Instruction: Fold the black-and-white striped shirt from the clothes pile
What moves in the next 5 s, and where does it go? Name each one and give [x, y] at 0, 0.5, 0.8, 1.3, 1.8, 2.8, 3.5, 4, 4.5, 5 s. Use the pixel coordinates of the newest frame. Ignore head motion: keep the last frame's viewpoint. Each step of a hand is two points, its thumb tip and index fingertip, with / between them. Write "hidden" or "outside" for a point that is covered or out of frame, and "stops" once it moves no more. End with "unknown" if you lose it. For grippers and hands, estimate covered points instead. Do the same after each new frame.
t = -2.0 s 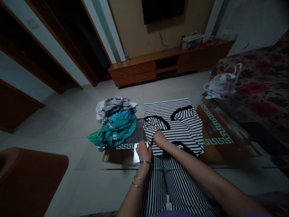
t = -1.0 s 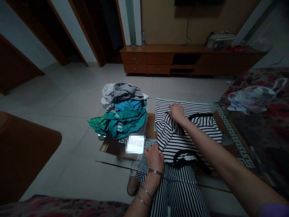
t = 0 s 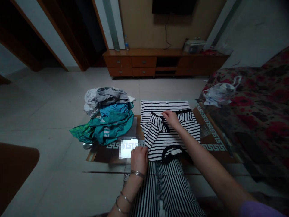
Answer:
left hand: [146, 150]/[149, 148] [158, 136]/[152, 126] [156, 130]/[154, 124] [161, 125]/[160, 118] [166, 124]/[164, 118] [166, 119]/[168, 118] [173, 117]/[171, 115] [189, 120]/[186, 111] [155, 136]/[150, 128] [146, 142]/[145, 143]
right hand: [161, 115]/[160, 117] [171, 124]/[171, 122] [173, 123]/[170, 120] [169, 126]/[167, 120] [185, 131]/[185, 125] [198, 147]/[194, 143] [198, 123]/[197, 123] [186, 130]/[188, 124] [187, 126]/[187, 125] [141, 105]/[141, 105]

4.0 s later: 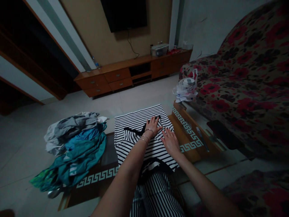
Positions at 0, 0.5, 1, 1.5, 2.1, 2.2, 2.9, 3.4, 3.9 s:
black-and-white striped shirt: [144, 136] [145, 143] [144, 142] [142, 143] [141, 143] [141, 142] [147, 139] stops
left hand: [162, 127]/[158, 118] [128, 158]/[121, 150] [121, 168]/[120, 169] [121, 173]/[118, 168] [121, 176]/[122, 171] [122, 175]/[123, 172] [138, 179]/[143, 171] [137, 179]/[141, 175] [143, 176]/[146, 172]
right hand: [162, 138]/[162, 131] [159, 136]/[159, 133] [112, 125]/[114, 125] [113, 123]/[115, 120] [116, 117]/[116, 116] [118, 116]/[117, 115] [131, 112]/[128, 109] [134, 112]/[132, 110] [132, 108]/[131, 108]

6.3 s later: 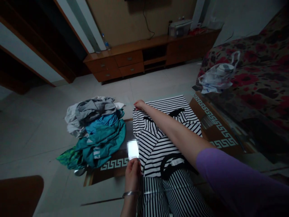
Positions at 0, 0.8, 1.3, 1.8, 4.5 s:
black-and-white striped shirt: [165, 133] [165, 136] [165, 135] [168, 133] [175, 130]
left hand: [139, 161]/[138, 161] [144, 169]/[146, 165] [144, 168]/[147, 167] [160, 174]/[168, 166] [204, 111]/[203, 110]
right hand: [134, 106]/[133, 105] [138, 117]/[137, 118] [131, 111]/[132, 111] [141, 104]/[143, 104] [206, 147]/[205, 148]

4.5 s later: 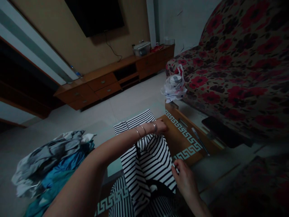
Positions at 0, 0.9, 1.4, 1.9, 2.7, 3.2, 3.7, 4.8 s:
black-and-white striped shirt: [143, 156] [135, 164] [137, 164] [139, 157] [137, 157] [140, 158] [139, 157] [140, 161]
left hand: [167, 126]/[167, 124] [136, 152]/[140, 150] [138, 156]/[142, 151] [155, 173]/[152, 168] [144, 172]/[148, 165] [136, 151]/[136, 144] [132, 151]/[135, 148] [130, 142]/[130, 138]
right hand: [174, 167]/[174, 167] [156, 189]/[148, 187] [156, 196]/[151, 196] [143, 122]/[144, 117] [132, 122]/[130, 122] [126, 125]/[125, 125] [127, 121]/[128, 120] [134, 130]/[132, 130]

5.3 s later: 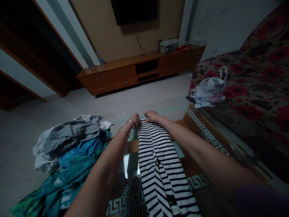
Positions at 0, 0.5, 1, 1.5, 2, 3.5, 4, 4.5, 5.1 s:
black-and-white striped shirt: [158, 160] [159, 159] [160, 159] [168, 183] [169, 187] [168, 184] [165, 179] [168, 186] [168, 193]
left hand: [141, 122]/[139, 117] [162, 153]/[170, 145] [164, 163]/[173, 152] [162, 173]/[166, 162] [155, 166]/[153, 160] [135, 159]/[136, 159] [135, 166]/[137, 162] [141, 181]/[141, 188] outside/[146, 212]

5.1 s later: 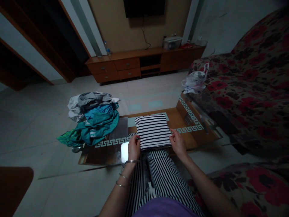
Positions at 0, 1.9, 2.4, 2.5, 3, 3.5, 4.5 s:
black-and-white striped shirt: [154, 131] [153, 132] [159, 127] [165, 121] [177, 104] [170, 93] [172, 88]
left hand: [139, 142]/[140, 139] [142, 119]/[141, 115] [148, 116]/[148, 114] [154, 110]/[154, 109] [167, 93]/[165, 94] [162, 85]/[160, 85] [172, 94]/[171, 91]

